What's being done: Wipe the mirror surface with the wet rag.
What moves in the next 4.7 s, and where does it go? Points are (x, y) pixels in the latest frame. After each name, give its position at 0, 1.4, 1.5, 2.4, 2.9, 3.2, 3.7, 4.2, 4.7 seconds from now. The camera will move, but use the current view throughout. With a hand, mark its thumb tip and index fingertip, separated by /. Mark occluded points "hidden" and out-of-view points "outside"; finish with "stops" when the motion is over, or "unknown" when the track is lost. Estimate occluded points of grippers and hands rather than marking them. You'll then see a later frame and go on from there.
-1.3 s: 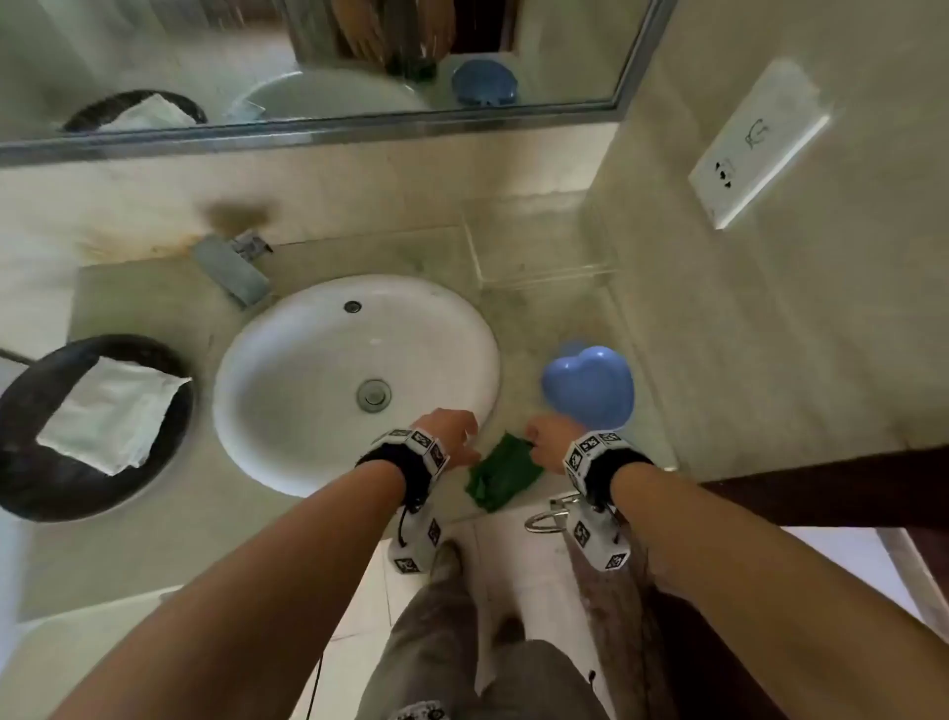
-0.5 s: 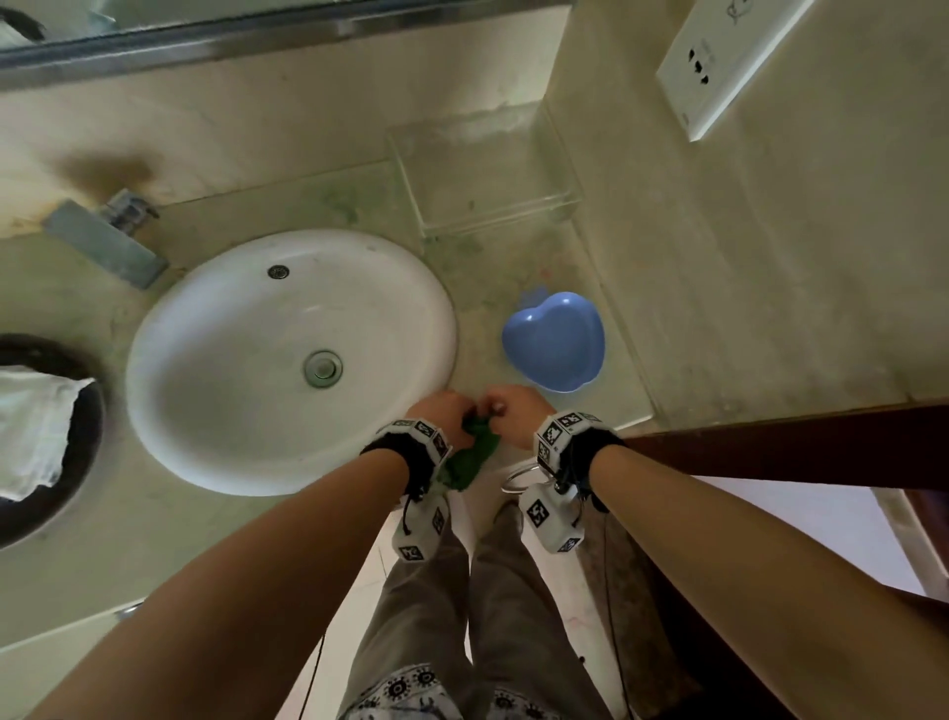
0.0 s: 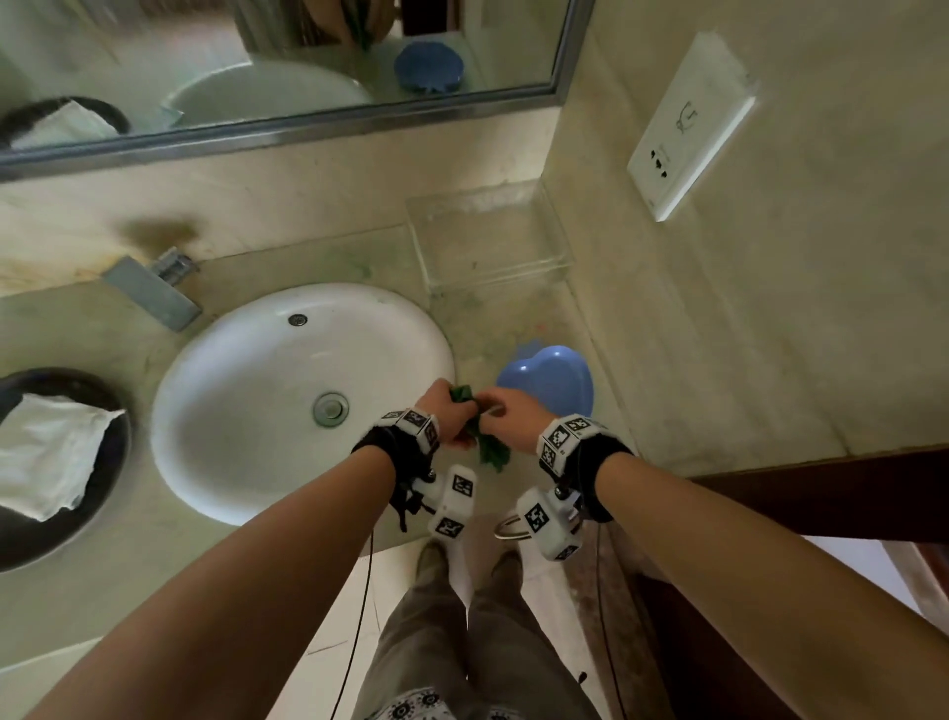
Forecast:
green rag: (482, 430) (554, 381) (554, 387) (560, 365) (550, 288) (509, 106) hidden hidden hidden
left hand: (480, 409)/(458, 406) (435, 431)/(441, 362) (435, 427)/(441, 361) (441, 414)/(436, 365) (442, 328)/(423, 277) (383, 173)/(340, 95) unknown
right hand: (482, 422)/(473, 412) (561, 394)/(568, 406) (563, 399)/(571, 408) (574, 373)/(567, 369) (560, 287)/(558, 272) (515, 110)/(517, 106) unknown

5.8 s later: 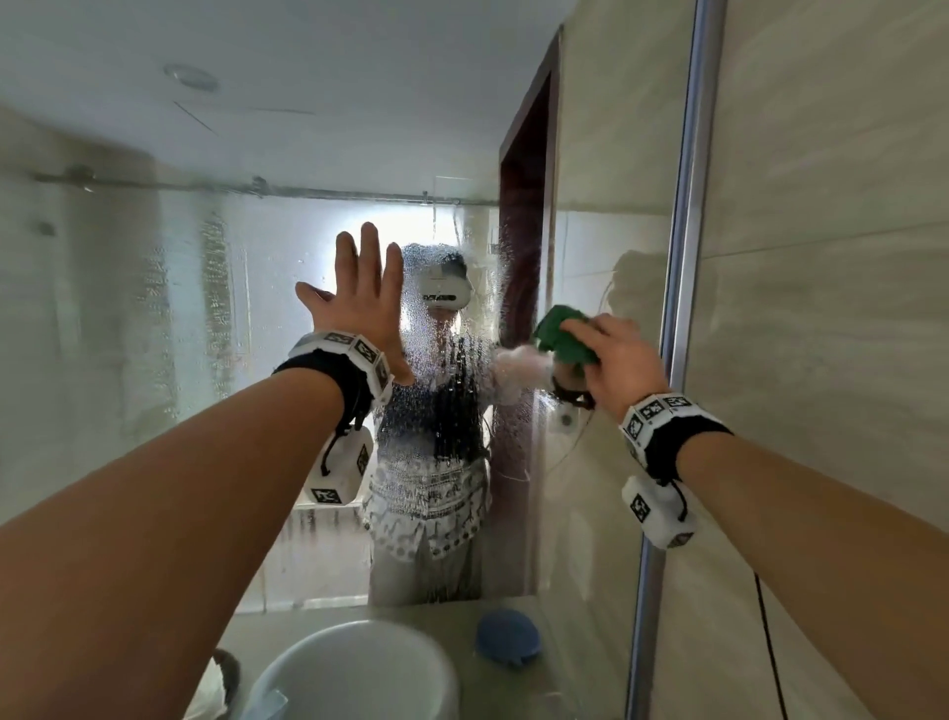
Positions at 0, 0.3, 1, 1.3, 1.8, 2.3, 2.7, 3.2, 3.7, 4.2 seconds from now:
green rag: (565, 333) (636, 258) (582, 246) (508, 266) (506, 298) (419, 299) (438, 336) (388, 302) (447, 246) (345, 369)
left hand: (419, 383)/(389, 247) (420, 383)/(388, 246) (420, 384)/(390, 246) (419, 385)/(388, 247) (362, 369)/(319, 243) (335, 391)/(286, 250) (334, 392)/(284, 252) (334, 393)/(285, 254) stops
right hand: (585, 358)/(564, 320) (623, 272)/(647, 249) (581, 264)/(591, 227) (514, 279)/(511, 245) (515, 337)/(504, 284) (443, 331)/(415, 288) (455, 361)/(430, 320) (406, 331)/(383, 293) (450, 271)/(447, 221) (380, 391)/(335, 368)

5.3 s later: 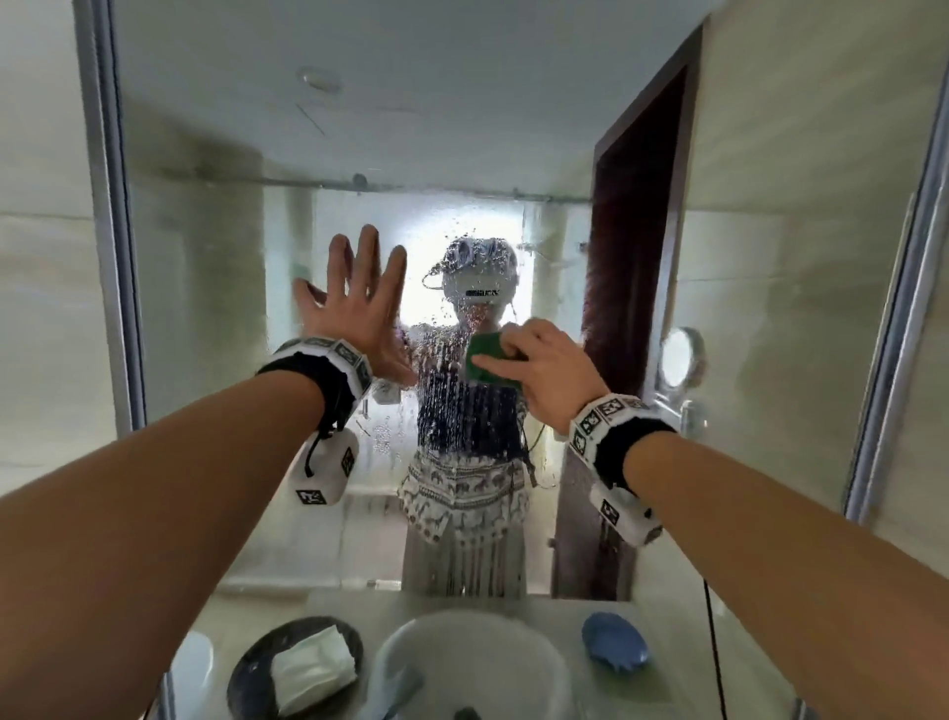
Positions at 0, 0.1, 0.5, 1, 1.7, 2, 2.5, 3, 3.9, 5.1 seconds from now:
green rag: (491, 358) (490, 368) (590, 206) (457, 386) (446, 273) (420, 383) (483, 219) (379, 372) (352, 369) (317, 380)
left hand: (423, 384)/(395, 248) (425, 387)/(396, 249) (424, 388)/(396, 250) (425, 388)/(396, 252) (417, 390)/(395, 256) (332, 383)/(310, 250) (307, 397)/(279, 257) (304, 399)/(279, 260) (308, 398)/(277, 259) (290, 384)/(273, 267)
right hand: (526, 388)/(483, 359) (525, 392)/(480, 374) (605, 246)/(592, 188) (481, 399)/(451, 392) (460, 313)/(438, 266) (447, 402)/(407, 380) (507, 245)/(487, 193) (411, 395)/(364, 373) (385, 392)/(340, 377) (356, 391)/(300, 382)

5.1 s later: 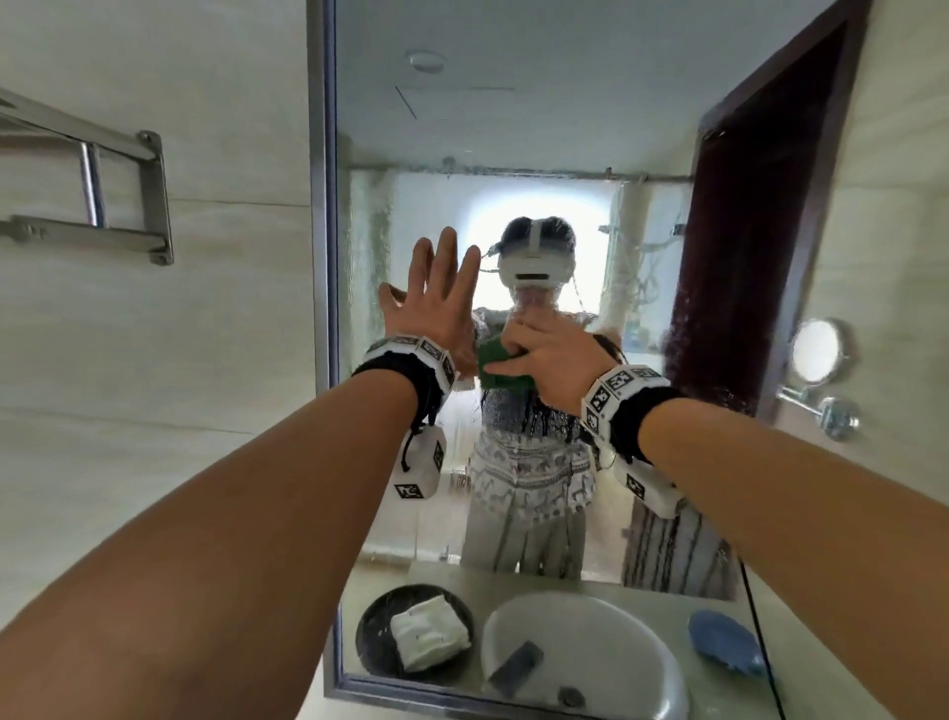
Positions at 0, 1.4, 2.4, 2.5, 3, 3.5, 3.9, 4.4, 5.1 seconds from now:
green rag: (503, 364) (441, 306) (408, 229) (442, 167) (358, 312) (359, 173) (345, 317) (372, 399) (643, 407)
left hand: (478, 366)/(470, 251) (335, 366)/(330, 220) (332, 370)/(330, 231) (332, 370)/(330, 233) (322, 369)/(322, 234) (321, 368)/(323, 235) (317, 369)/(318, 238) (318, 365)/(318, 247) (466, 391)/(467, 307)
right hand: (539, 375)/(486, 364) (456, 333)/(429, 298) (416, 254)/(399, 212) (450, 210)/(440, 142) (381, 340)/(346, 310) (387, 217)/(367, 165) (366, 338)/(349, 312) (404, 415)/(368, 402) (695, 414)/(633, 390)

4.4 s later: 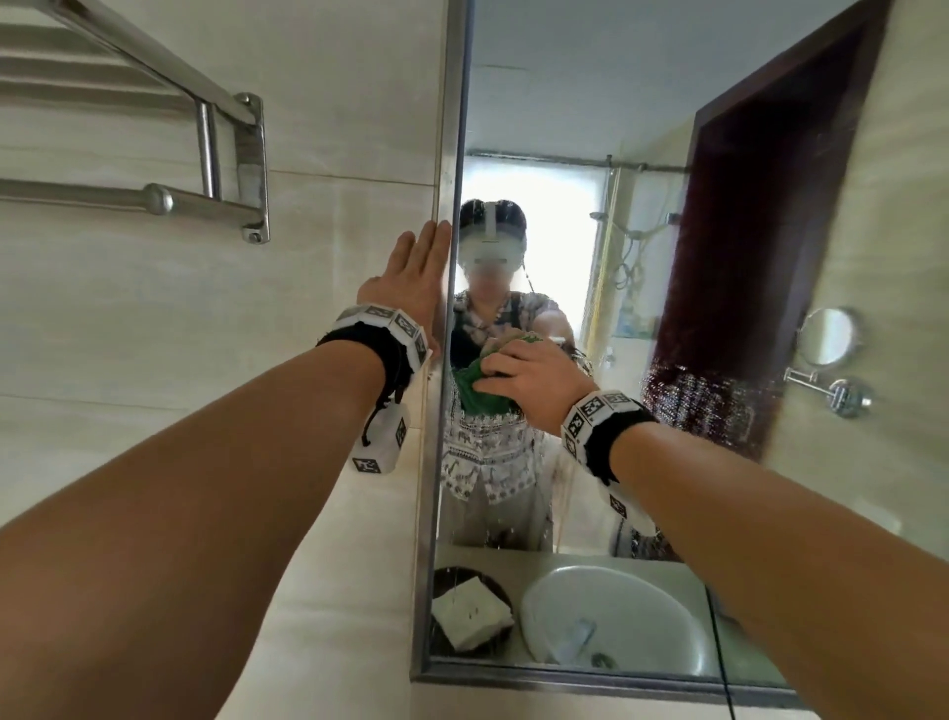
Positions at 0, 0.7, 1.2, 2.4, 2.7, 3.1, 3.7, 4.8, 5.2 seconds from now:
green rag: (482, 386) (830, 390) outside outside outside outside outside outside outside
left hand: (432, 352)/(438, 229) (646, 377)/(630, 294) outside/(932, 352) (914, 438)/(922, 327) (918, 455)/(906, 327) (915, 453)/(913, 326) (923, 456)/(915, 326) (926, 458)/(904, 328) (918, 456)/(923, 326)
right hand: (516, 402)/(478, 389) (888, 396)/(815, 375) outside outside outside outside outside outside outside

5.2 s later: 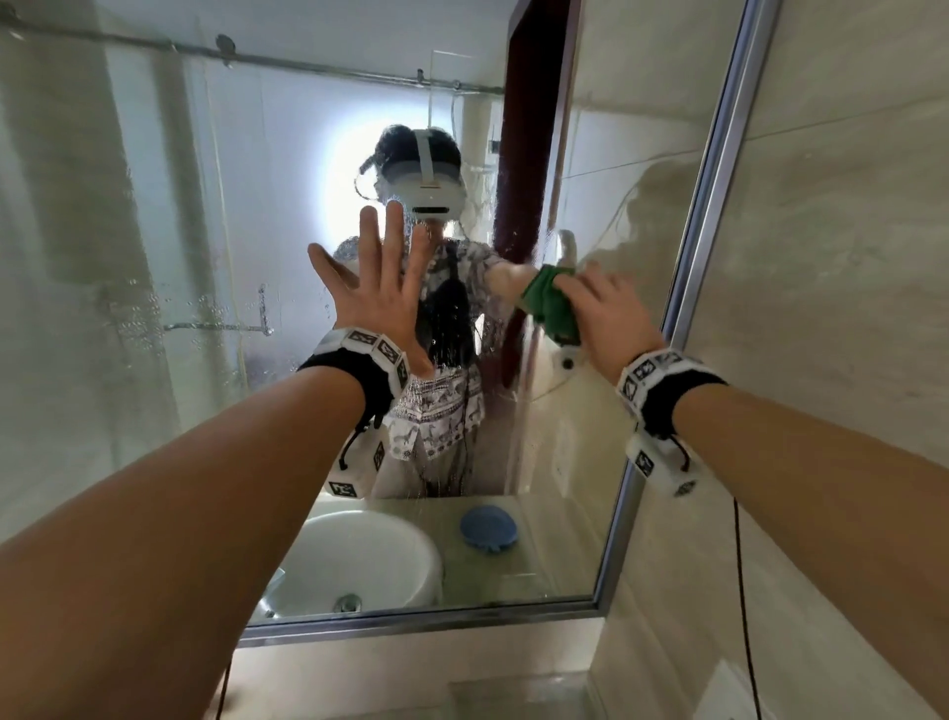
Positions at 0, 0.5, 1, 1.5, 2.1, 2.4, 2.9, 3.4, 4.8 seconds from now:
green rag: (553, 303) (483, 336) (497, 243) (416, 362) (430, 176) (379, 320) (402, 211) (320, 348) (279, 205)
left hand: (450, 373)/(414, 223) (433, 364)/(413, 238) (358, 361)/(317, 228) (358, 367)/(315, 229) (363, 366)/(314, 228) (359, 365)/(313, 229) (254, 371)/(208, 230) (250, 383)/(191, 239) (130, 350)/(90, 222)
right hand: (566, 327)/(553, 284) (495, 347)/(482, 323) (514, 251)/(509, 224) (437, 371)/(418, 355) (443, 201)/(436, 159) (407, 338)/(382, 314) (419, 237)/(409, 190) (350, 359)/(314, 342) (292, 245)/(292, 180)

